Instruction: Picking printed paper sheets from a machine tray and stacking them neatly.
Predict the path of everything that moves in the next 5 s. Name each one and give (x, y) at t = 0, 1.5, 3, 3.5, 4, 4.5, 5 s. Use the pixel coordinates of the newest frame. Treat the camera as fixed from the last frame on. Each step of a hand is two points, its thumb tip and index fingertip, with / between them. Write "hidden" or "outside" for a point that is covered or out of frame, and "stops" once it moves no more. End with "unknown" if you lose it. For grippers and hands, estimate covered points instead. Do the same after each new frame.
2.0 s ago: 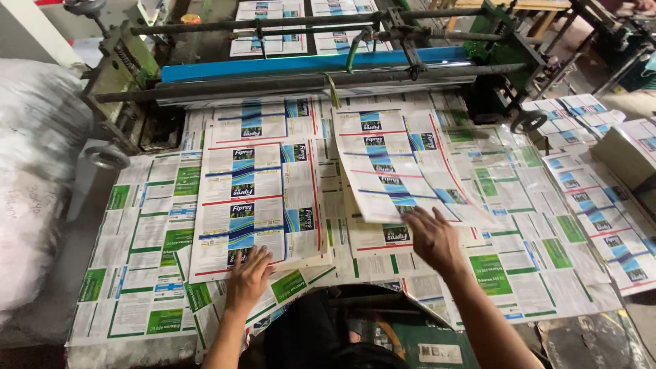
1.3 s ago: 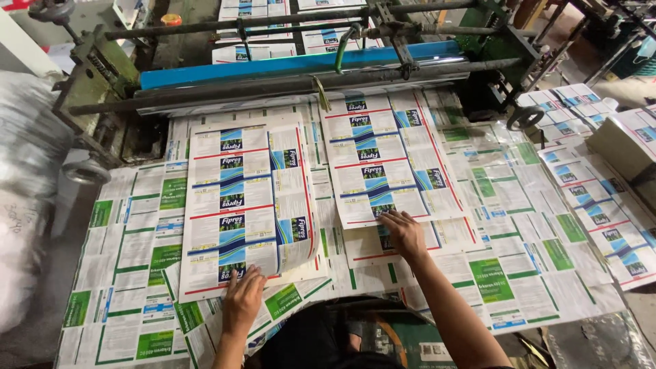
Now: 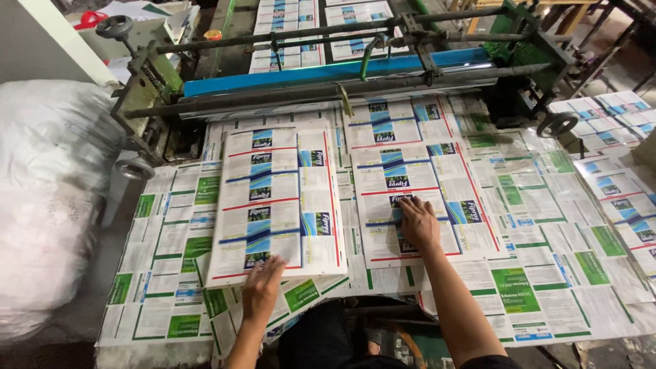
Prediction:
printed Fipros sheet: (277, 197) (275, 142) hidden hidden hidden hidden hidden
printed Fipros sheet: (420, 200) (420, 200) (420, 200) (392, 197) (389, 197) (387, 198) (384, 180)
left hand: (272, 271)/(281, 259) (294, 279)/(289, 255) (289, 269)/(286, 259) (289, 270)/(286, 260) (319, 279)/(313, 262) (299, 276)/(297, 265) (290, 272)/(288, 260)
right hand: (406, 215)/(399, 200) (406, 268)/(406, 238) (408, 254)/(410, 251) (401, 264)/(411, 253) (400, 249)/(406, 252) (410, 254)/(402, 256) (422, 230)/(417, 228)

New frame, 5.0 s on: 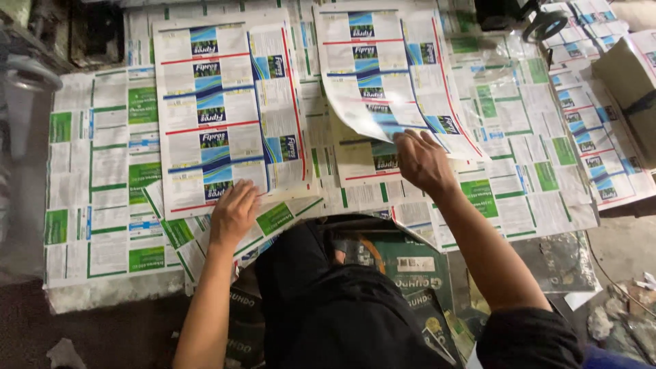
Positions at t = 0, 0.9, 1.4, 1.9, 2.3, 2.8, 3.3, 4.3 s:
printed Fipros sheet: (395, 82) (400, 44) outside outside outside outside outside hidden
printed Fipros sheet: (232, 121) (232, 121) (216, 103) (226, 89) (225, 59) (223, 34) stops
printed Fipros sheet: (384, 162) (384, 162) (384, 162) (384, 162) (384, 162) (384, 162) (402, 98) (393, 80)
left hand: (259, 200)/(255, 188) (243, 204)/(249, 191) (235, 187)/(242, 174) (241, 171)/(248, 161) (234, 138)/(244, 130) (264, 195)/(256, 166) (258, 209)/(252, 188) (249, 207)/(246, 189)
right hand: (400, 147)/(395, 145) (379, 132)/(367, 113) (388, 154)/(392, 129) (385, 168)/(390, 151) (384, 166)/(390, 150) (381, 195)/(387, 156) (385, 182)/(380, 175) (392, 161)/(377, 149)

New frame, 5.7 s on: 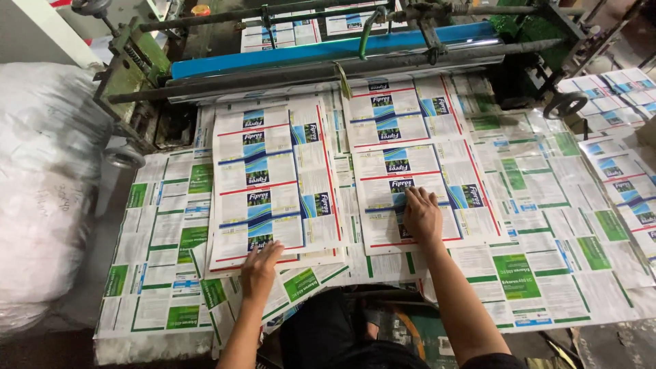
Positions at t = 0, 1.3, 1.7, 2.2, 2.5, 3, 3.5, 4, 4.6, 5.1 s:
printed Fipros sheet: (274, 184) (266, 120) (266, 120) (266, 120) (266, 120) hidden hidden hidden hidden hidden
printed Fipros sheet: (422, 193) (420, 171) (418, 167) (414, 167) (411, 146) (407, 121) (402, 101) (402, 101) (402, 101) hidden
printed Fipros sheet: hidden (270, 197) (270, 197) (270, 197) (270, 197) (270, 197) (268, 184) (272, 160) (267, 122) (267, 122)
printed Fipros sheet: hidden hidden (421, 227) (421, 227) (421, 227) (421, 227) (421, 227) (421, 227) (421, 227) (418, 169)
left hand: (268, 253)/(279, 242) (281, 269)/(276, 251) (275, 262)/(271, 252) (275, 259)/(269, 257) (276, 262)/(270, 257) (269, 259)/(268, 253) (265, 256)/(271, 249) (263, 230)/(272, 224) (285, 258)/(280, 241) (279, 259)/(276, 247)
right hand: (409, 200)/(407, 190) (413, 249)/(408, 232) (423, 219)/(423, 221) (419, 238)/(402, 227) (408, 215)/(397, 204) (414, 204)/(408, 182) (413, 201)/(412, 187) (415, 199)/(413, 186) (411, 244)/(411, 216) (420, 229)/(420, 226)

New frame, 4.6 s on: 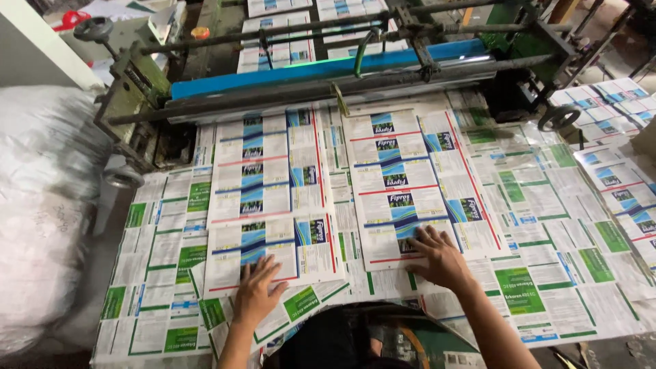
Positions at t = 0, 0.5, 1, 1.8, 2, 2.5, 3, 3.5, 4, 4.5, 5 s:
printed Fipros sheet: (415, 186) (407, 201) (406, 215) (405, 154) (398, 145) (372, 126) (372, 126) (372, 126) (372, 126) hidden hidden
printed Fipros sheet: (272, 249) (272, 249) (272, 249) (272, 249) (272, 249) (262, 226) (254, 200) (262, 176) (248, 150) stops
printed Fipros sheet: hidden hidden hidden hidden hidden hidden (263, 259) (263, 259) (263, 259) (263, 259) (253, 230)
left hand: (284, 281)/(279, 263) (278, 282)/(275, 270) (275, 278)/(272, 276) (269, 282)/(272, 268) (265, 277)/(270, 266) (272, 281)/(280, 273) (269, 256)/(279, 246) (269, 236)/(279, 230) (287, 255)/(287, 241) (288, 283)/(281, 262) (277, 263)/(274, 260)
right hand: (410, 263)/(410, 235) (419, 248)/(419, 245) (425, 263)/(413, 257) (410, 217)/(402, 203) (413, 217)/(409, 198) (410, 217)/(410, 202) (411, 216)/(412, 204) (411, 214)/(411, 202) (408, 231)/(408, 215) (411, 265)/(409, 239) (410, 262)/(409, 240)

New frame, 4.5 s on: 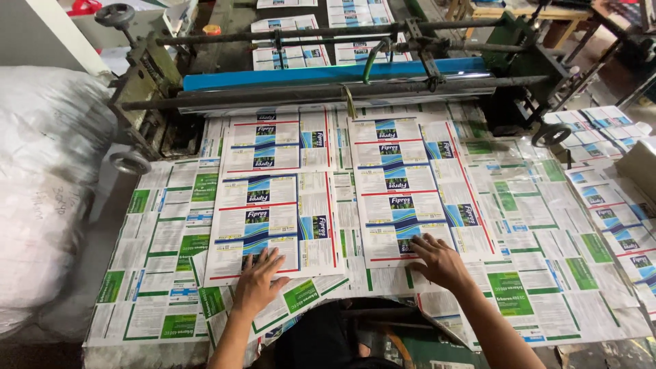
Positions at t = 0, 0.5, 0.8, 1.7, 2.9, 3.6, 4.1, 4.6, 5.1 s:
printed Fipros sheet: (418, 189) (418, 189) (418, 189) (416, 192) (427, 182) (421, 151) (406, 120) stops
printed Fipros sheet: (274, 222) (275, 211) (273, 206) (274, 207) (279, 202) (291, 193) (289, 189) (283, 186) (284, 153)
left hand: (289, 278)/(283, 256) (279, 258)/(276, 254) (277, 258)/(274, 252) (279, 259)/(276, 254) (278, 257)/(276, 251) (280, 260)/(276, 253) (267, 252)/(273, 239) (275, 245)/(283, 234) (276, 212)/(285, 202)
right hand: (410, 268)/(409, 242) (409, 264)/(409, 244) (406, 256)/(407, 237) (407, 264)/(410, 254) (427, 242)/(414, 237) (400, 215)/(395, 201) (409, 225)/(411, 212) (408, 228)/(411, 219) (408, 227)/(412, 217)

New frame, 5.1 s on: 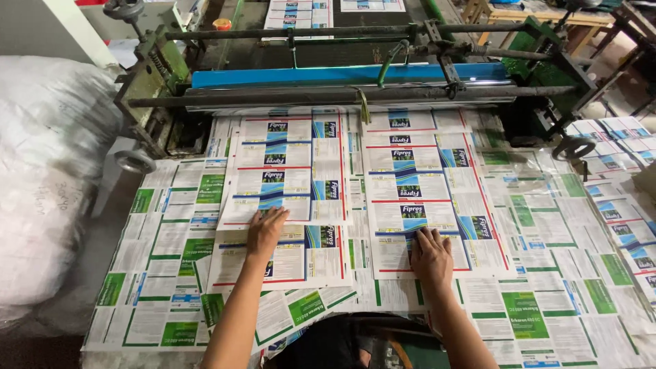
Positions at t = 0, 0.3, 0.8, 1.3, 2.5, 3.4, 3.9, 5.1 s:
printed Fipros sheet: (288, 167) (291, 147) (291, 147) (291, 147) (291, 147) hidden hidden hidden
printed Fipros sheet: (432, 200) (432, 200) (433, 209) (445, 211) (430, 150) (417, 124) stops
printed Fipros sheet: (284, 256) (284, 256) (284, 256) (284, 256) (284, 256) (285, 206) (287, 181) (286, 138)
left hand: (277, 219)/(287, 209) (281, 232)/(284, 219) (287, 288)/(283, 265) (280, 282)/(276, 278) (278, 282)/(281, 270) (272, 278)/(281, 267) (274, 241)/(283, 235) (291, 285)/(286, 265)
right hand: (415, 241)/(419, 230) (413, 263)/(415, 239) (420, 273)/(421, 256) (438, 263)/(423, 255) (413, 220)/(408, 202) (413, 234)/(418, 222) (414, 234)/(419, 222) (412, 275)/(407, 252)

